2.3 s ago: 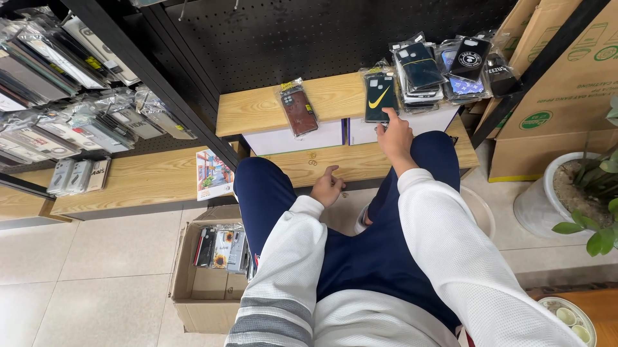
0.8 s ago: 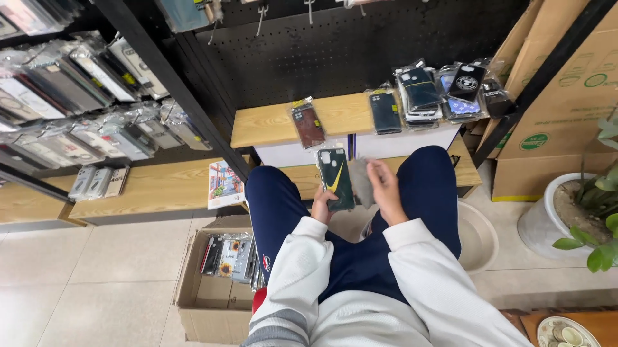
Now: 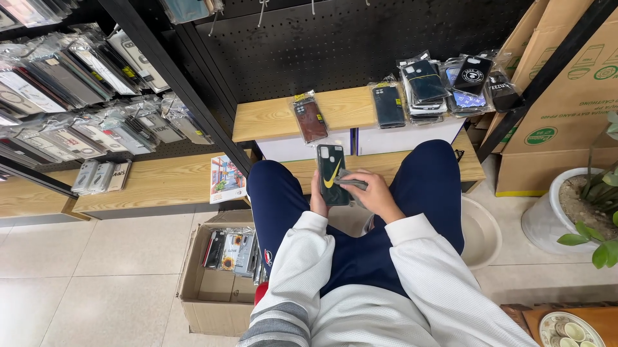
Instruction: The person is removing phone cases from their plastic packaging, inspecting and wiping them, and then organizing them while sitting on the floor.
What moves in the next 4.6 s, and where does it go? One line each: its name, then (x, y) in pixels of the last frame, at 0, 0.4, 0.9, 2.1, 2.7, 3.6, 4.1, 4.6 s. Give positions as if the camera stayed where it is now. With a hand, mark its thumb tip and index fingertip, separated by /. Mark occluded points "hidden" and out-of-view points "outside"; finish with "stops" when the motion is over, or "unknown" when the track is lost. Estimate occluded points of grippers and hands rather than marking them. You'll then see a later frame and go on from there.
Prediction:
dark green phone case with yellow swoosh: (332, 173) (341, 177) (348, 181) (350, 188) (349, 188) (343, 182) (337, 178) (325, 174)
gray wiping cloth: (352, 184) (362, 180) (369, 172) (366, 174) (363, 177) (357, 184) (352, 186) (347, 194)
left hand: (313, 167)/(329, 168) (324, 167)/(339, 168) (323, 169)/(352, 172) (326, 173)/(356, 186) (324, 174)/(354, 186) (319, 169)/(344, 172) (316, 169)/(334, 169) (308, 167)/(320, 165)
right hand: (342, 185)/(341, 181) (352, 176)/(351, 172) (359, 169)/(361, 165) (356, 173)/(355, 166) (353, 176)/(350, 168) (346, 183)/(342, 177) (342, 186)/(337, 181) (338, 197)/(333, 191)

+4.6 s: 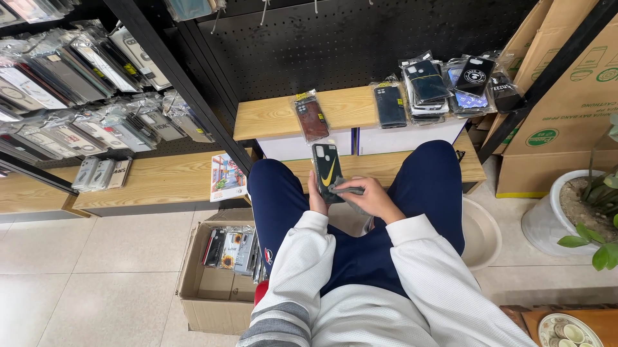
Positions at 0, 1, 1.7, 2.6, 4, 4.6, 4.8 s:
dark green phone case with yellow swoosh: (327, 173) (340, 174) (330, 171) (345, 178) (319, 172) (326, 171) (335, 173)
gray wiping cloth: (349, 193) (366, 177) (352, 190) (354, 188) (351, 188) (355, 184) (359, 181)
left hand: (310, 165)/(322, 164) (326, 174)/(333, 173) (314, 169)/(326, 169) (319, 169)/(345, 174) (310, 172)/(318, 172) (316, 171)/(324, 171) (327, 169)/(337, 174)
right hand: (340, 196)/(335, 190) (353, 172)/(354, 164) (345, 194)/(341, 186) (346, 191)/(340, 183) (343, 191)/(341, 182) (346, 187)/(345, 180) (352, 182)/(350, 175)

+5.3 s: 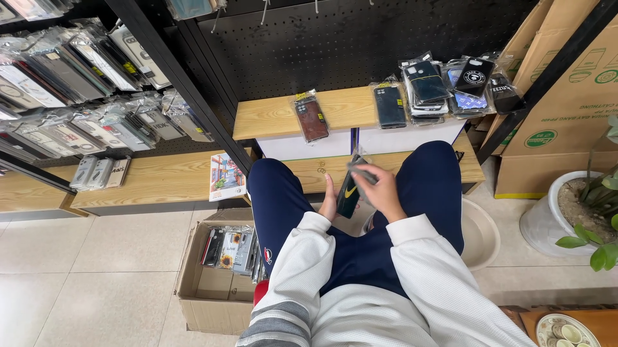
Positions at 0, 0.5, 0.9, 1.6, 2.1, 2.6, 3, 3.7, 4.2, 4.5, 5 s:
dark green phone case with yellow swoosh: (351, 186) (338, 177) (319, 173) (326, 172) (345, 177) (350, 186) (351, 187) (343, 181) (354, 189) (346, 178) (342, 173)
gray wiping cloth: (363, 175) (345, 199) (347, 195) (355, 183) (365, 176) (364, 176) (369, 174) (351, 191) (371, 171) (371, 175) (366, 180)
left hand: (328, 174)/(356, 186) (308, 168)/(336, 173) (320, 173)/(318, 172) (323, 175)/(322, 173) (346, 179)/(345, 174) (336, 173)/(354, 182) (334, 177)/(354, 184) (327, 161)/(343, 176) (335, 172)/(359, 185) (325, 167)/(350, 173) (344, 177)/(338, 172)
right hand: (353, 174)/(353, 167) (338, 203)/(334, 196) (341, 199)/(339, 191) (346, 185)/(347, 177) (353, 176)/(355, 169) (352, 176)/(353, 168) (357, 173)/(359, 166) (342, 194)/(338, 186) (360, 170)/(364, 163) (361, 173)/(364, 165) (356, 182)/(355, 172)

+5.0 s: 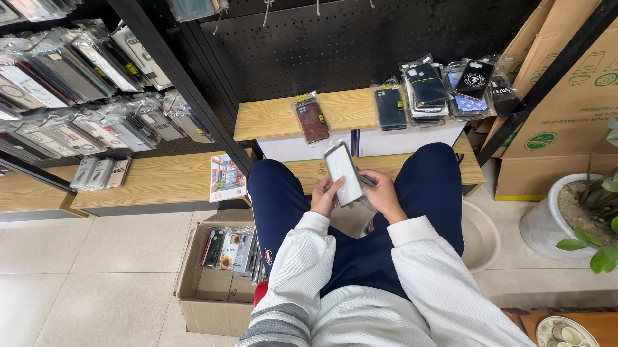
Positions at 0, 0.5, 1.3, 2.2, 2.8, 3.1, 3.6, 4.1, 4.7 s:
dark green phone case with yellow swoosh: (343, 174) (329, 174) (338, 178) (352, 186) (326, 175) (329, 175) (352, 187) (353, 191) (344, 184)
gray wiping cloth: (366, 181) (355, 186) (360, 181) (378, 170) (353, 191) (355, 189) (376, 171) (365, 178) (348, 194)
left hand: (345, 178)/(338, 173) (324, 173)/(320, 169) (327, 172)/(329, 172) (332, 173)/(351, 175) (311, 168)/(320, 167) (313, 170)/(323, 169) (326, 171)/(354, 176) (325, 173)/(354, 177) (313, 174)/(339, 175)
right hand: (356, 183)/(355, 173) (348, 184)/(343, 178) (351, 182)/(351, 175) (373, 168)/(372, 162) (346, 194)/(343, 186) (346, 191)/(344, 183) (369, 169)/(369, 163) (355, 180)/(352, 172) (343, 198)/(338, 190)

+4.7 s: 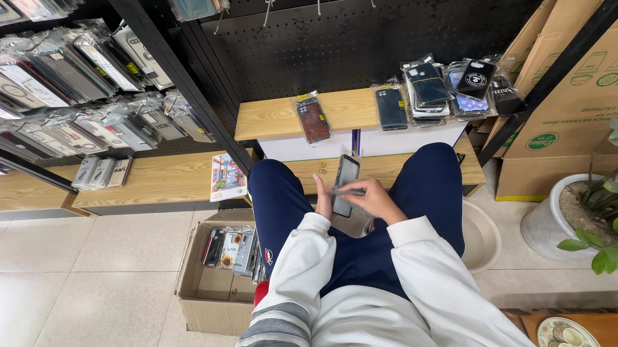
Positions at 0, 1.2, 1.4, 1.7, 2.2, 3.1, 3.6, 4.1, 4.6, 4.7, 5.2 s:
gray wiping cloth: (349, 194) (368, 177) (353, 192) (363, 183) (352, 192) (357, 188) (363, 182) (375, 173) (373, 173) (368, 178) (365, 179)
left hand: (314, 174)/(340, 175) (323, 175)/(354, 179) (314, 174)/(339, 175) (319, 174)/(346, 174) (309, 173)/(334, 170) (327, 175)/(328, 172) (331, 175)/(331, 174) (345, 178)/(351, 179) (335, 175)/(353, 176) stops
right hand: (344, 197)/(338, 190) (361, 179)/(359, 170) (346, 194)/(342, 187) (353, 185)/(348, 177) (345, 195)/(339, 189) (351, 191)/(345, 185) (354, 182)/(351, 175) (370, 173)/(368, 165) (368, 174)/(365, 166) (361, 180)/(356, 170) (358, 179)/(353, 171)

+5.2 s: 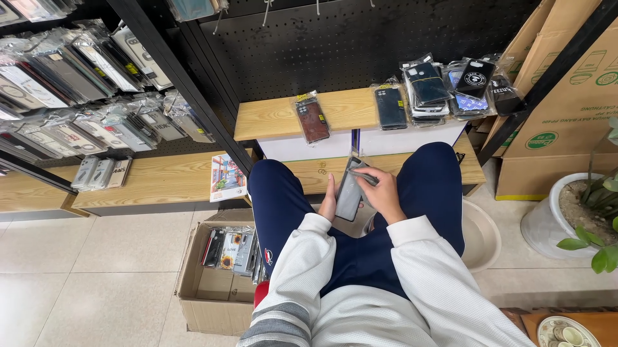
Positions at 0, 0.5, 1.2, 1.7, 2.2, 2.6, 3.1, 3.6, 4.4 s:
dark green phone case with yellow swoosh: (351, 188) (350, 187) (354, 192) (352, 191) (347, 186) (355, 191) (341, 178) (331, 175) (360, 163)
gray wiping cloth: (365, 178) (363, 180) (372, 174) (367, 177) (354, 187) (376, 170) (364, 179) (358, 183) (373, 186)
left hand: (333, 172)/(355, 176) (333, 172)/(355, 174) (341, 165)/(361, 177) (340, 167)/(361, 177) (324, 171)/(343, 173) (332, 174)/(358, 179) (313, 170)/(339, 167) (322, 172)/(321, 167) (338, 177)/(340, 176)
right hand: (358, 179)/(353, 170) (356, 181)/(350, 173) (363, 176)/(359, 168) (358, 179)/(355, 170) (347, 190)/(342, 183) (370, 169)/(370, 163) (355, 181)/(352, 173) (347, 179)/(346, 174) (368, 163)/(368, 166)

